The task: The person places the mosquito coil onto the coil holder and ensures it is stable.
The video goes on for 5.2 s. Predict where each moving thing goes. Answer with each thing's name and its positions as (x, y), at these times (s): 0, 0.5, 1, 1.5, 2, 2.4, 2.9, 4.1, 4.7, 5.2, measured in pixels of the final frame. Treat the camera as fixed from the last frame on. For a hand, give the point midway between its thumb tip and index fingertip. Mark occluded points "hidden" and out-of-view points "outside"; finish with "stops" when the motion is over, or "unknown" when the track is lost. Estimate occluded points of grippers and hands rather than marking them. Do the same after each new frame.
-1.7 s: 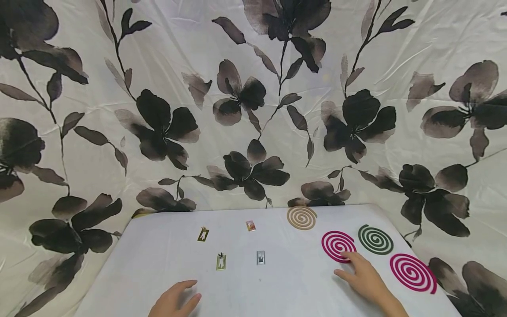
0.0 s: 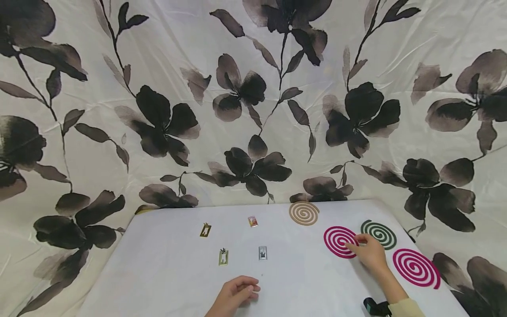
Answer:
left hand: (249, 280) (262, 277) (272, 274) (277, 272) (282, 267) (293, 262) (300, 254) (308, 234) (309, 232) (315, 236)

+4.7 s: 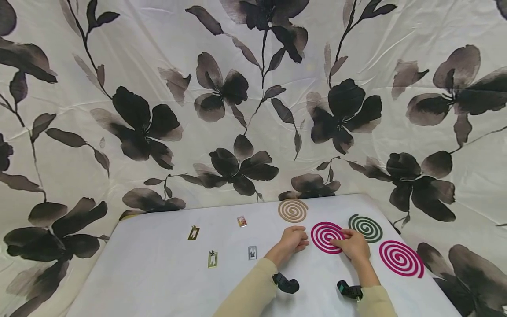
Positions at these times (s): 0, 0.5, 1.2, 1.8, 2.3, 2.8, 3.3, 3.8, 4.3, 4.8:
magenta mosquito coil: (328, 237) (328, 237) (329, 236) (329, 237) (329, 236) (327, 236) (323, 238) (315, 240) (307, 241) (298, 241)
left hand: (298, 230) (303, 233) (305, 234) (305, 236) (305, 235) (303, 232) (301, 232) (295, 232) (287, 231) (278, 231)
right hand: (329, 235) (329, 235) (330, 233) (332, 232) (331, 232) (330, 232) (324, 233) (316, 236) (310, 236) (300, 237)

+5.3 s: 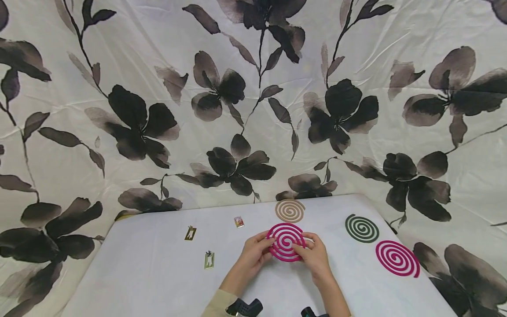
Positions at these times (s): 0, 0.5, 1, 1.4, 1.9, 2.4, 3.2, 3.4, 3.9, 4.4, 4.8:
magenta mosquito coil: (285, 242) (275, 244) (264, 245) (256, 247) (251, 248) stops
left hand: (266, 233) (255, 235) (247, 239) (241, 241) (235, 242) stops
right hand: (288, 237) (277, 239) (267, 240) (258, 242) (251, 243) (247, 244) stops

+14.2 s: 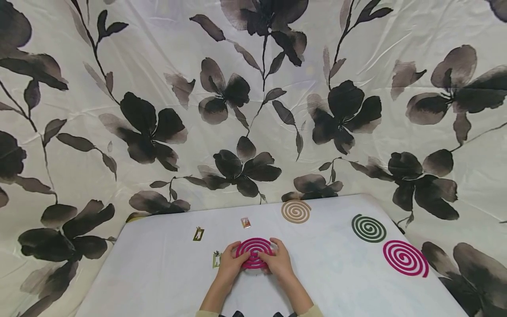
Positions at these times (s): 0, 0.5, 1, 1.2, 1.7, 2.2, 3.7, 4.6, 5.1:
left hand: (239, 246) (235, 249) (233, 252) (231, 254) (231, 258) (230, 263) (238, 269) (254, 264) (251, 261)
right hand: (257, 244) (259, 247) (265, 250) (267, 251) (277, 252) (286, 242) (289, 222) (287, 226) (286, 229)

